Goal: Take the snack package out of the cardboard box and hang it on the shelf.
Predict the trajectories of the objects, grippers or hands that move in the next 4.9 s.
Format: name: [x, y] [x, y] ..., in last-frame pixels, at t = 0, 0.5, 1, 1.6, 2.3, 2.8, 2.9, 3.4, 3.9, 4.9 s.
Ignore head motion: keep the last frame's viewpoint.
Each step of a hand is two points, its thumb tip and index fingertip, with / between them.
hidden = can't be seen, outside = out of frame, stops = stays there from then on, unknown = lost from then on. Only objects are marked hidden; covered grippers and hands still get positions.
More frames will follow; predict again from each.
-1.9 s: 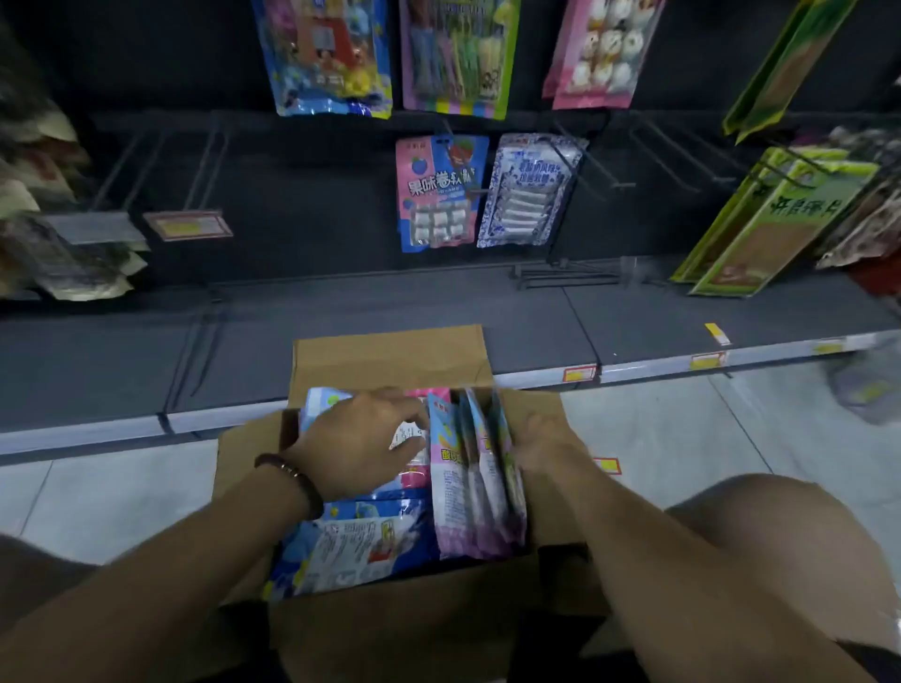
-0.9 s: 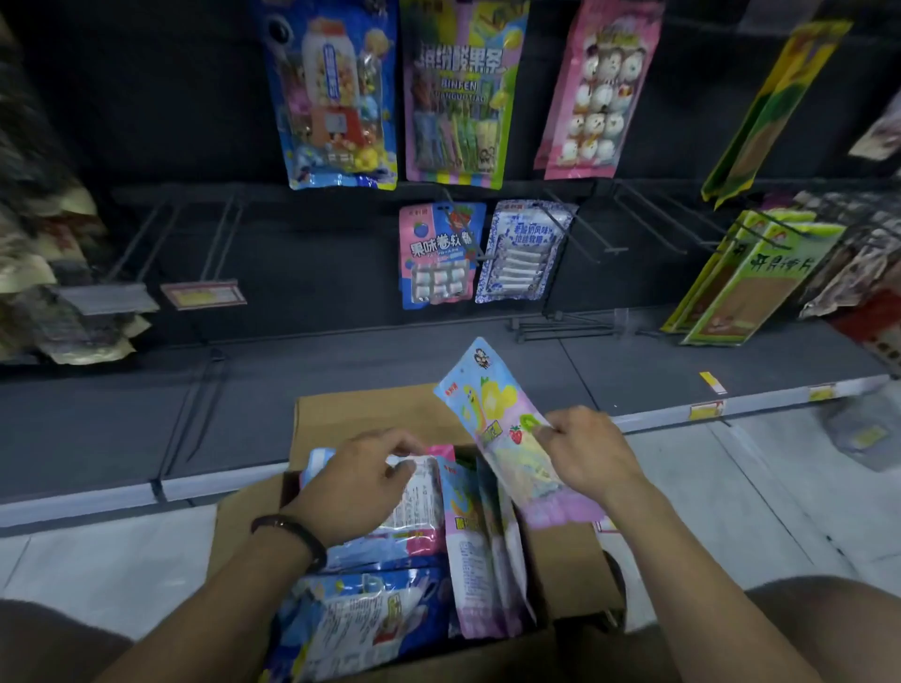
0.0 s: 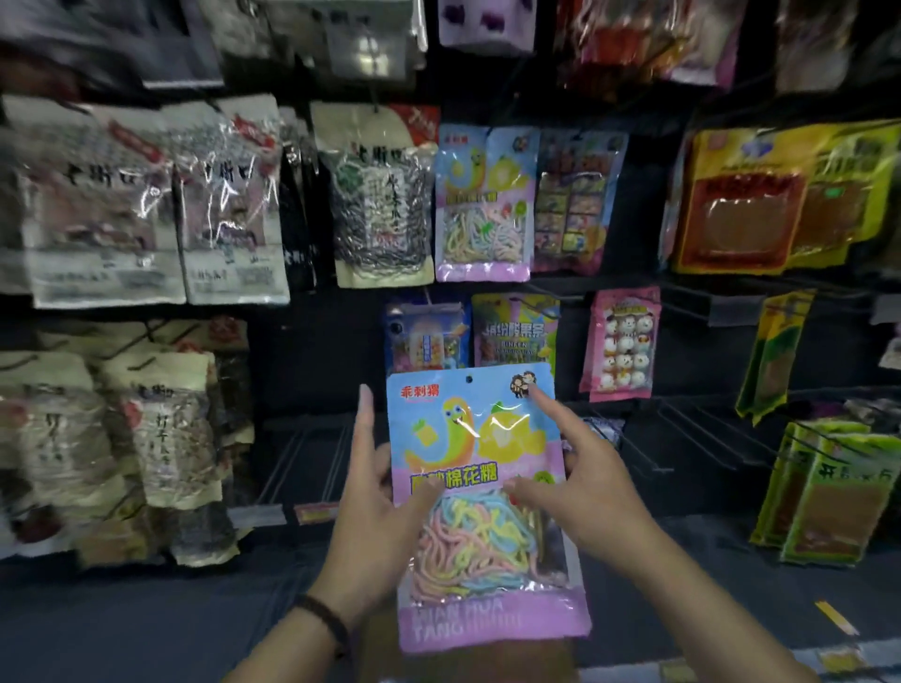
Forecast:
blue and purple marshmallow rope bag: [483, 507] [477, 271] [519, 198] [497, 202] [502, 194] stops
blue and purple marshmallow rope bag: outside outside outside outside outside outside outside outside outside [502, 481]
left hand: [441, 478]/[370, 393] [454, 269]/[431, 154] [495, 192]/[489, 95] [492, 204]/[467, 135] [508, 455]/[509, 440] outside outside outside outside [467, 468]/[417, 406]
right hand: [510, 489]/[527, 389] [493, 264]/[514, 168] [526, 184]/[555, 97] [511, 198]/[531, 124] [537, 431]/[538, 413] outside outside outside outside [537, 479]/[551, 388]

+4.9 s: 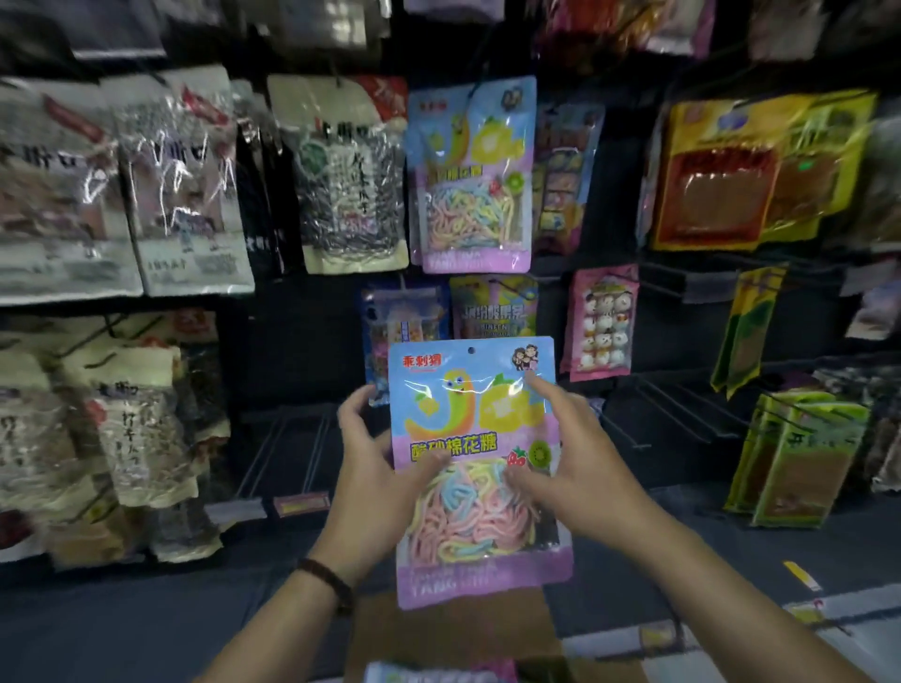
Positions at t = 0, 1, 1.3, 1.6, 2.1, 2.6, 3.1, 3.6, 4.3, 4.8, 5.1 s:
blue and purple marshmallow rope bag: [477, 470] [492, 179] [492, 187] [477, 182] [474, 164] stops
blue and purple marshmallow rope bag: outside outside outside outside outside outside outside outside [487, 641] [503, 632] [498, 493]
left hand: [444, 456]/[391, 396] [476, 179]/[460, 76] [478, 183]/[447, 83] [457, 193]/[437, 107] [451, 261]/[453, 240] [464, 607]/[471, 584] outside outside [465, 648]/[448, 623] [463, 638]/[438, 604] [469, 515]/[434, 416]
right hand: [515, 465]/[528, 372] [511, 165]/[537, 71] [506, 163]/[531, 83] [500, 178]/[517, 104] [506, 250]/[515, 212] [510, 571]/[508, 548] outside outside [548, 637]/[558, 678] [530, 618]/[541, 545] [524, 485]/[550, 402]

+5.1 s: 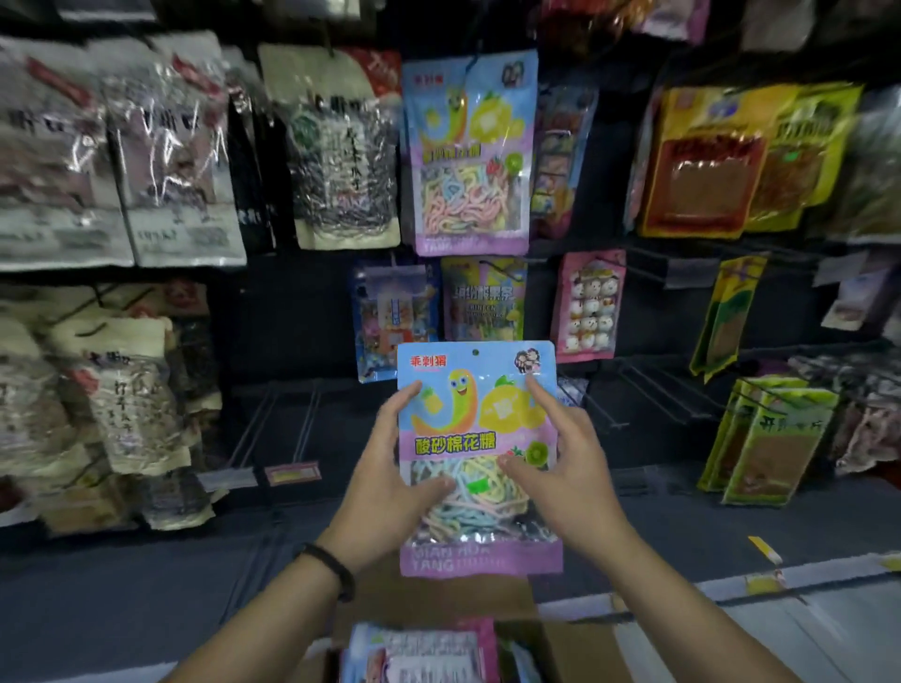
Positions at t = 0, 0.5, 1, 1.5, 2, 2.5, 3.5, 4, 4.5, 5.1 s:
blue and purple marshmallow rope bag: [479, 458] [482, 237] [481, 207] [481, 212] [471, 189] [476, 177] stops
blue and purple marshmallow rope bag: hidden hidden hidden hidden hidden hidden outside [502, 610] [462, 582] [487, 402]
left hand: [452, 480]/[420, 388] [463, 189]/[455, 80] [463, 138]/[448, 54] [469, 139]/[444, 56] [440, 175]/[431, 101] [444, 463]/[447, 457] [450, 674]/[450, 654] [431, 642]/[421, 606] [425, 585]/[426, 560] [450, 414]/[440, 309]
right hand: [504, 454]/[531, 377] [505, 174]/[546, 85] [496, 122]/[517, 61] [493, 116]/[517, 67] [509, 173]/[523, 120] [493, 420]/[494, 416] outside [545, 611]/[534, 611] [510, 578]/[513, 527] [504, 391]/[531, 313]

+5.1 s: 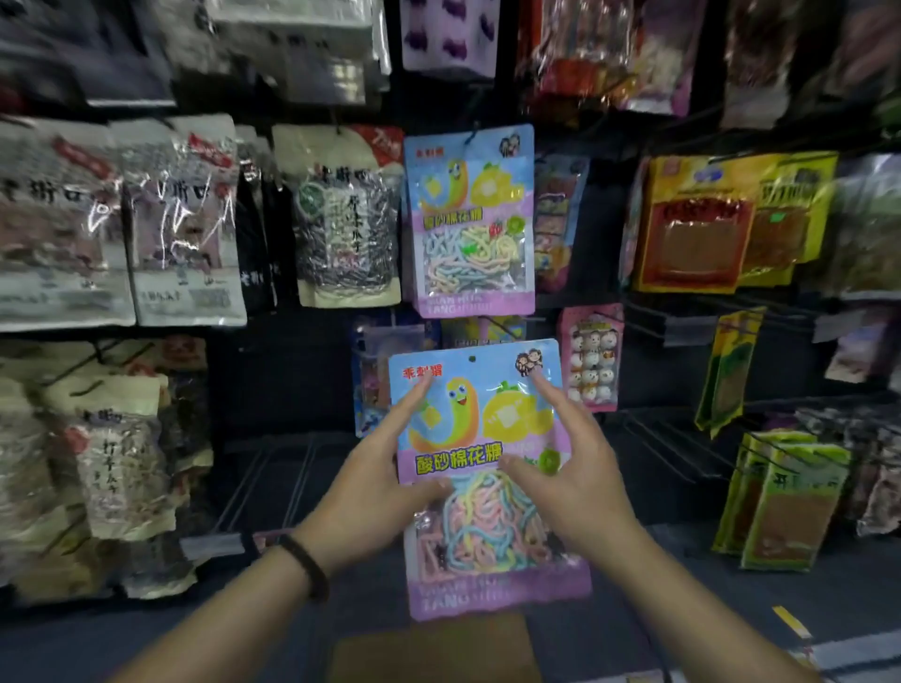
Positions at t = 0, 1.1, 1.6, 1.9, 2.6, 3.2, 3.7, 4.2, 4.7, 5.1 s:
blue and purple marshmallow rope bag: [486, 479] [477, 241] [469, 227] stops
green, blue and pink yogurt candy bag: outside outside outside outside outside outside outside [458, 648] [479, 528] [518, 416]
left hand: [447, 484]/[438, 374] [446, 233]/[437, 137] [441, 256]/[439, 199] [427, 387]/[429, 381] outside outside outside [414, 677]/[418, 648] [441, 548]/[439, 526] [487, 428]/[490, 414]
right hand: [504, 458]/[530, 377] [483, 195]/[502, 136] [502, 248]/[499, 192] [489, 331]/[483, 314] outside outside outside [509, 677]/[493, 665] [517, 538]/[537, 470] [559, 425]/[574, 384]

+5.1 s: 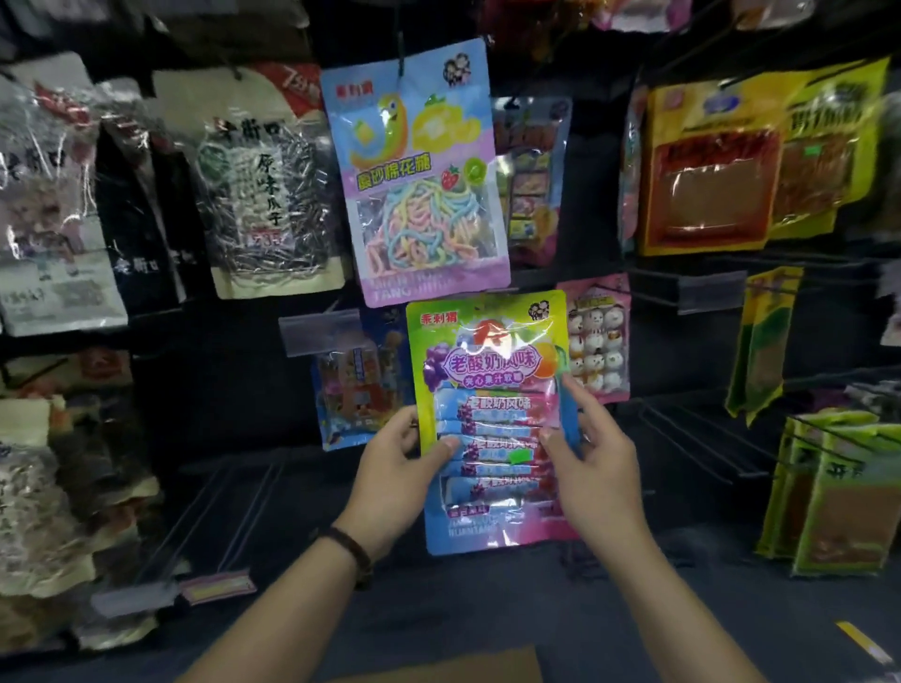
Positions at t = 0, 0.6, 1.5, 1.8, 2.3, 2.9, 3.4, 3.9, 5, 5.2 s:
green, blue and pink yogurt candy bag: [497, 420] [490, 415] [471, 375] stops
blue and pink cartoon candy pack: outside outside outside outside outside outside outside outside [522, 320] [582, 205]
left hand: [453, 438]/[455, 420] [455, 425]/[454, 416] [427, 466]/[429, 468] outside outside outside outside outside [488, 337]/[409, 226] [541, 204]/[524, 59]
right hand: [547, 428]/[563, 373] [543, 431]/[558, 384] [491, 528]/[489, 494] [481, 651]/[476, 644] outside outside outside outside [559, 340]/[638, 193] [604, 198]/[666, 84]

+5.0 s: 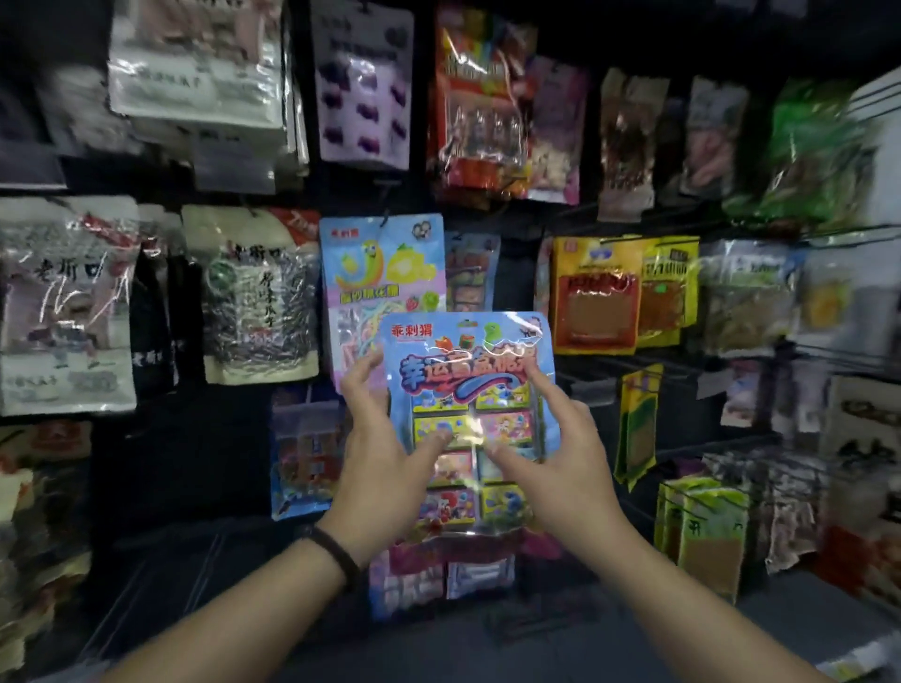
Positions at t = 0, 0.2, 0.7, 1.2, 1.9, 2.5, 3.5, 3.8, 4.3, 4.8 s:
blue and pink cartoon candy pack: [469, 437] [499, 371] [511, 292] [499, 302] [475, 281] [465, 322] hidden hidden hidden hidden
left hand: [444, 435]/[398, 364] [478, 350]/[471, 273] [493, 278]/[487, 207] [471, 286]/[468, 233] [441, 388]/[419, 402] outside outside outside outside outside
right hand: [488, 439]/[533, 356] [516, 349]/[549, 288] [518, 258]/[538, 213] [502, 266]/[513, 235] [474, 322]/[479, 315] outside outside outside outside outside/[409, 660]

